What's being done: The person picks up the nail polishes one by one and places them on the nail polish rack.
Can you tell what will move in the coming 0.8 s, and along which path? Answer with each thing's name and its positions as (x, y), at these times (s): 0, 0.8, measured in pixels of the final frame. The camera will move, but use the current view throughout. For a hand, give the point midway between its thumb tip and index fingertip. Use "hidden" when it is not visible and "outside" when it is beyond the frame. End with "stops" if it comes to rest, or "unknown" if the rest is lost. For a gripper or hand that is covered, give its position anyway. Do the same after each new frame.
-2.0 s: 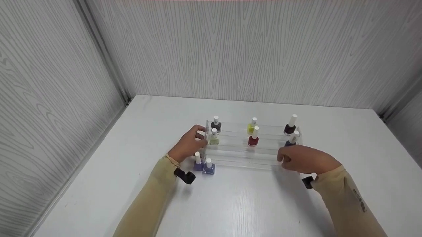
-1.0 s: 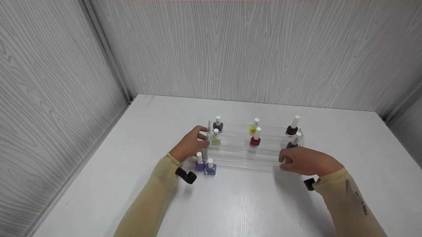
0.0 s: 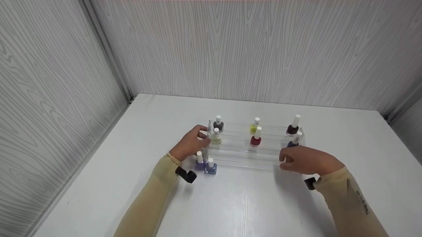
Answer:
right hand: (278, 164) (258, 154)

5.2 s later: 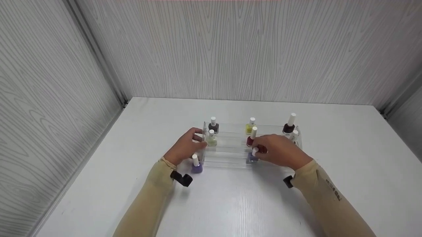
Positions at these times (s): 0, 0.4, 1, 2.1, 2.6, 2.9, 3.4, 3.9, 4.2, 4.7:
right hand: (252, 150) (251, 150) (252, 149) (258, 144) (260, 144) (259, 145) (256, 148) (256, 146) (257, 147) (259, 143)

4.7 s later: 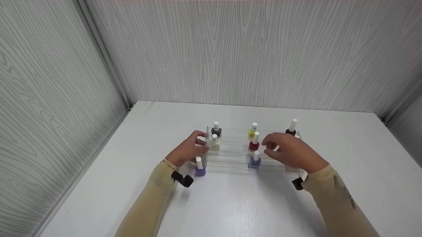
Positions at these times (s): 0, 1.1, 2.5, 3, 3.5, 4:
purple nail polish bottle: (200, 169) (200, 169) (211, 164) (226, 151) (220, 155) (216, 155)
right hand: (262, 147) (219, 154) (207, 155) (223, 146) (217, 148) (213, 148)

